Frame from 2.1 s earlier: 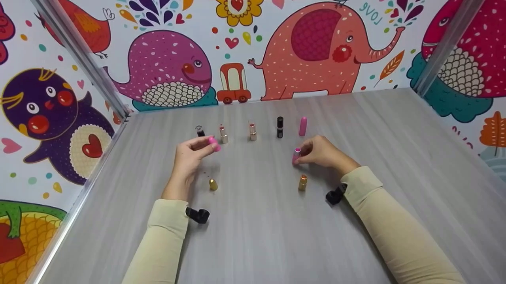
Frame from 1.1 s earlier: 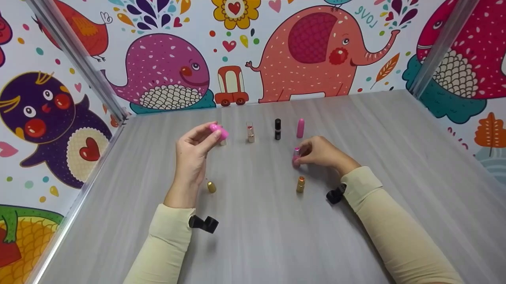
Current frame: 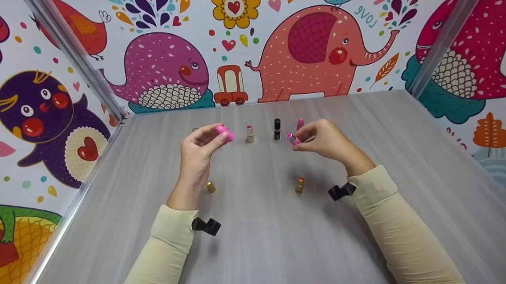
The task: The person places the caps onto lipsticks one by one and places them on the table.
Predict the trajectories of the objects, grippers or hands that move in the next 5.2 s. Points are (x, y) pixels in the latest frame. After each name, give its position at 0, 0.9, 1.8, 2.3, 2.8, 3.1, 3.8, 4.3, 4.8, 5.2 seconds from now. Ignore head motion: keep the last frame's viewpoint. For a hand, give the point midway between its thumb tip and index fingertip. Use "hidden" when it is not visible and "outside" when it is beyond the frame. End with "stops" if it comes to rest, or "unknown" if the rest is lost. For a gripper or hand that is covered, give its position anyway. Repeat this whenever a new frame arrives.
pink lipstick cap: (225, 133) (242, 142) (255, 150) (260, 154) (260, 154) (261, 154) (260, 153) (261, 154) (271, 139) (277, 133)
pink lipstick base: (294, 140) (276, 154) (271, 158) (271, 160) (271, 160) (270, 160) (269, 159) (271, 159) (279, 146) (285, 140)
left hand: (224, 133) (242, 143) (255, 151) (260, 156) (261, 156) (260, 156) (260, 156) (260, 155) (242, 145) (218, 160)
right hand: (292, 149) (275, 164) (269, 168) (266, 168) (266, 168) (266, 168) (264, 166) (266, 166) (274, 152) (281, 144)

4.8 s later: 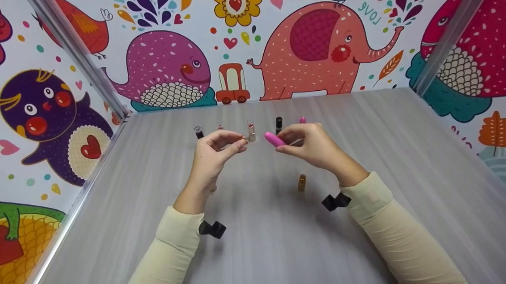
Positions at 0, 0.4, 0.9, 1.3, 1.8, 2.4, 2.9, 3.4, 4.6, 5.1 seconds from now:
pink lipstick cap: (272, 138) (279, 131) (300, 113) (315, 104) (328, 104) (329, 117) (327, 119) stops
pink lipstick base: (281, 144) (287, 138) (305, 121) (319, 114) (327, 115) (327, 127) (324, 128) stops
left hand: (243, 144) (219, 158) (211, 180) (213, 187) stops
right hand: (276, 150) (282, 143) (300, 125) (314, 115) (325, 114) (327, 126) (324, 128) (325, 129) (328, 142) (311, 174)

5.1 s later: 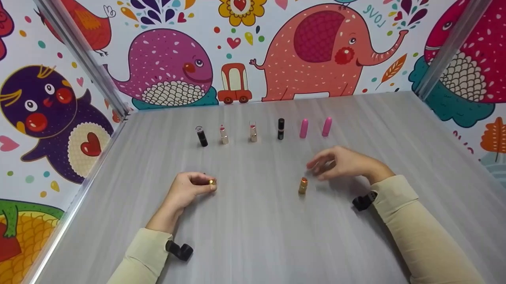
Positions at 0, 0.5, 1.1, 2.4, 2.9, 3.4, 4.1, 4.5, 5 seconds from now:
gold lipstick cap: (213, 184) (212, 184) (213, 184) (215, 179) (217, 174) (229, 162) (252, 148) (255, 151) (264, 157)
gold lipstick base: (303, 186) (302, 185) (304, 186) (303, 167) (296, 161) (291, 160) (285, 162) (279, 163) (277, 165)
left hand: (214, 188) (214, 187) (215, 187) (217, 182) (219, 176) (230, 164) (252, 149) (254, 152) (263, 158)
right hand: (312, 176) (302, 192) (302, 195) (305, 178) (298, 170) (294, 169) (288, 171) (281, 174) (279, 175)

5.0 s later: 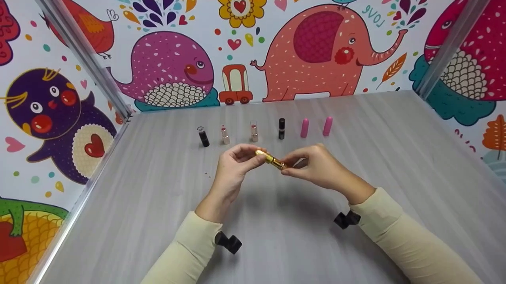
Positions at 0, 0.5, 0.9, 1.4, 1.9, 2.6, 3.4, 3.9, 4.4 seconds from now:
gold lipstick cap: (264, 156) (270, 160) (272, 162) (272, 163) (272, 163) (280, 155) (325, 117) (354, 112) (352, 120)
gold lipstick base: (277, 164) (279, 166) (280, 168) (280, 168) (280, 168) (287, 161) (329, 125) (351, 123) (348, 129)
left hand: (263, 157) (270, 161) (273, 164) (273, 165) (274, 165) (259, 149) (221, 143) (210, 143) (209, 144)
right hand: (280, 174) (279, 174) (278, 175) (278, 174) (277, 174) (284, 167) (326, 128) (350, 121) (349, 129)

